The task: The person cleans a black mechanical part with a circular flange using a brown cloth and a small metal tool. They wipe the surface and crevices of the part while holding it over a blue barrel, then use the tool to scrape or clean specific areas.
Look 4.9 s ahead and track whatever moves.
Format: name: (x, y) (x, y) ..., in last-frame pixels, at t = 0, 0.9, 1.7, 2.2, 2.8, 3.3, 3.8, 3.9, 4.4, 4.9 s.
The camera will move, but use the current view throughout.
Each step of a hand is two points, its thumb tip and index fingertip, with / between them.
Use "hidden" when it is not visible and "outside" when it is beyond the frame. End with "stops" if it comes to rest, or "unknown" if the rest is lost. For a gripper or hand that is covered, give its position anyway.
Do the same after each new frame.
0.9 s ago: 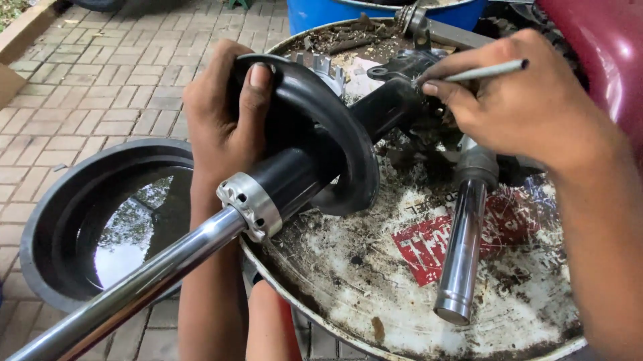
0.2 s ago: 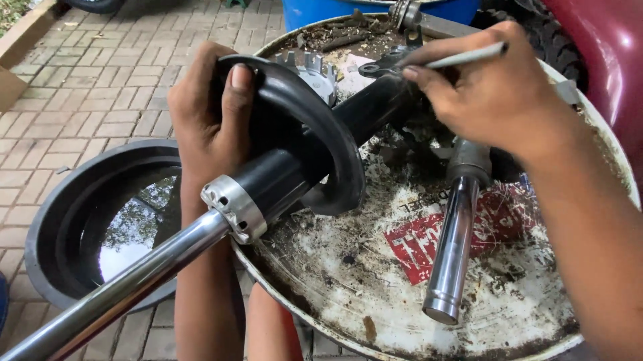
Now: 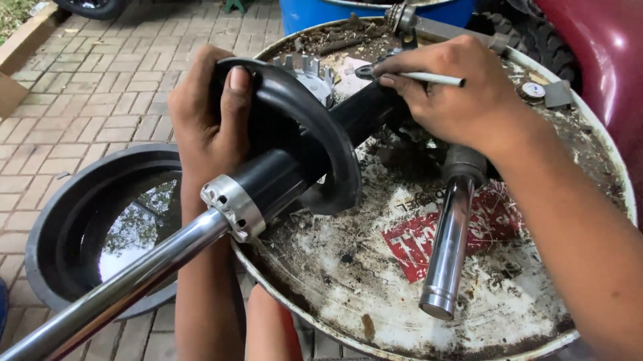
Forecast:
thin gray-handled cleaning tool: (417, 76) (438, 68) (421, 68) (411, 75) (458, 58) (479, 46) (494, 44) (501, 36) (509, 38) (448, 74)
left hand: (239, 72)/(247, 82) (238, 73)/(246, 83) (239, 72)/(245, 83) (239, 72)/(244, 85) (237, 73)/(243, 81) (239, 72)/(244, 85) (239, 68)/(246, 79) (240, 67)/(247, 79) (245, 67)/(253, 67) (245, 64)/(254, 64)
right hand: (390, 85)/(378, 75) (398, 82)/(390, 72) (385, 78)/(383, 72) (387, 84)/(378, 75) (403, 80)/(398, 71) (437, 50)/(440, 66) (458, 18)/(454, 74) (463, 16)/(449, 66) (468, 1)/(468, 91) (408, 40)/(434, 92)

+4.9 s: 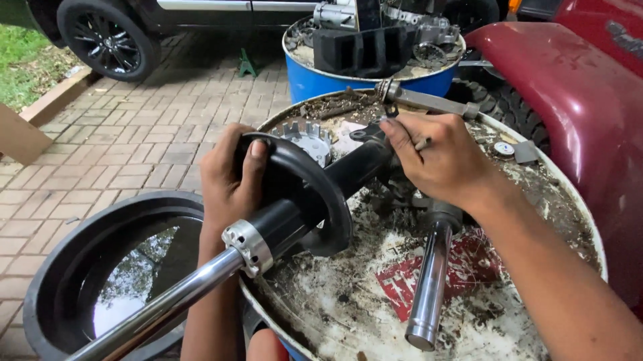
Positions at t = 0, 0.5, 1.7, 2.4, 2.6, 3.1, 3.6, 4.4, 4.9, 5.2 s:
thin gray-handled cleaning tool: (416, 145) (416, 152) (428, 136) (428, 147) (427, 145) (420, 150) (433, 143) (417, 155) (408, 152) (411, 156)
left hand: (260, 141)/(266, 139) (257, 144)/(263, 147) stops
right hand: (383, 122)/(407, 158) (380, 129)/(390, 149) (386, 121)/(399, 144) (391, 120)/(384, 128) (401, 128)/(384, 122) (403, 145)/(420, 165) (408, 136)/(422, 164) (397, 154)/(428, 176) (389, 147)/(410, 164) (392, 153)/(419, 168)

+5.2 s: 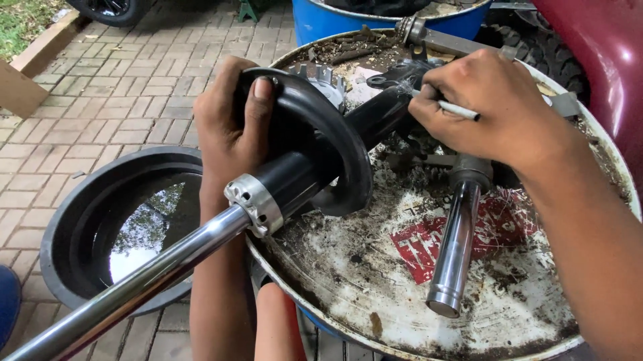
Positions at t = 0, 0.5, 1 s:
right hand: (419, 101)/(450, 119) (430, 83)/(438, 110) (423, 97)/(437, 112)

